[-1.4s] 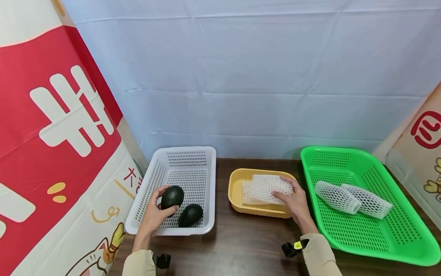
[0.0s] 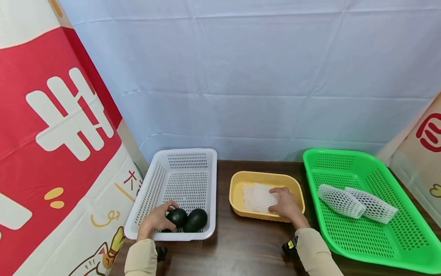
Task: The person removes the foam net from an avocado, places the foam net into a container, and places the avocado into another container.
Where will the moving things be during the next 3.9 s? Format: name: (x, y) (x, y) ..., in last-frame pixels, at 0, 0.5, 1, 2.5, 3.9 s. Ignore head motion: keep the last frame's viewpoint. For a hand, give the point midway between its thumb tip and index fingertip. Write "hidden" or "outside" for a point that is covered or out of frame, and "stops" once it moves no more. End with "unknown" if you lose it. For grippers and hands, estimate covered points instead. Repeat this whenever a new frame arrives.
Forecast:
left hand: (183, 219) (182, 219) (181, 214) (191, 187) (247, 193)
right hand: (274, 200) (273, 202) (273, 202) (278, 182) (321, 179)

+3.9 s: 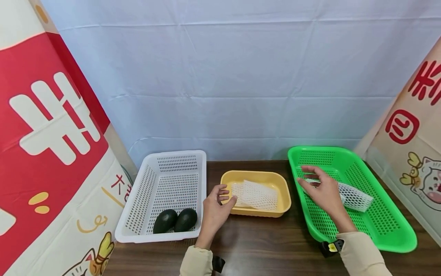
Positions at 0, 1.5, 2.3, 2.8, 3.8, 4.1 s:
left hand: (237, 191) (274, 206) (286, 208) (293, 214) (313, 221) (314, 222)
right hand: (304, 174) (331, 174) (343, 171) (346, 174) (347, 178) (347, 181)

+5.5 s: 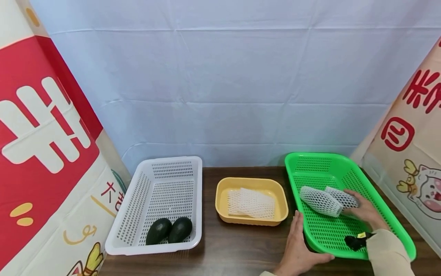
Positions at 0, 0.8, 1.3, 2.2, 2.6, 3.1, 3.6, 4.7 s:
dark green avocado: (345, 202) (346, 201) (346, 201) (345, 197) (347, 193) (351, 191) (352, 189) (356, 191)
white foam net: (343, 200) (344, 199) (344, 199) (343, 195) (346, 192) (350, 190) (351, 188) (354, 189)
left hand: (321, 229) (320, 228) (320, 228) (320, 227) (321, 224) (318, 223) (316, 221) (303, 220)
right hand: (349, 200) (350, 200) (349, 201) (351, 196) (353, 194) (357, 191) stops

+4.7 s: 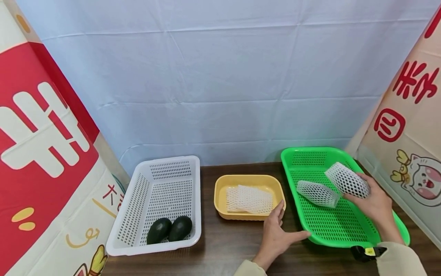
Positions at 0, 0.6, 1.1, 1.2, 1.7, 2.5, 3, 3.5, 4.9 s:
dark green avocado: (350, 182) (346, 187) (342, 191) (340, 192) (330, 200) (316, 213) (307, 222) (301, 229) (286, 237)
white foam net: (347, 181) (343, 185) (339, 189) (337, 191) (327, 198) (313, 211) (304, 221) (299, 227) (284, 236)
left hand: (300, 214) (295, 215) (293, 217) (292, 217) (289, 217) (285, 214) (285, 215) (286, 215) (280, 226)
right hand: (355, 182) (351, 185) (345, 190) (344, 191) (332, 199) (319, 212) (308, 222) (303, 228) (289, 232)

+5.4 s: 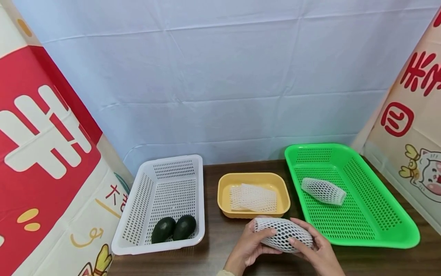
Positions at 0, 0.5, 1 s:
dark green avocado: (285, 235) (279, 235) (269, 240)
white foam net: (283, 234) (277, 234) (268, 240)
left hand: (279, 224) (272, 226) (263, 232)
right hand: (296, 227) (291, 227) (280, 233)

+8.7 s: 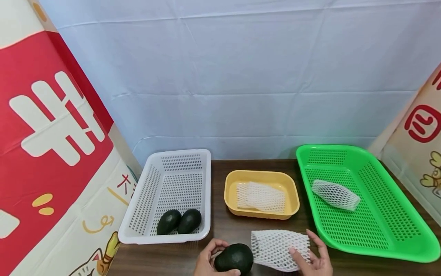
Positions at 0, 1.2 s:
dark green avocado: (234, 260) (189, 219)
white foam net: (280, 249) (280, 204)
left hand: (237, 254) (196, 216)
right hand: (305, 238) (294, 203)

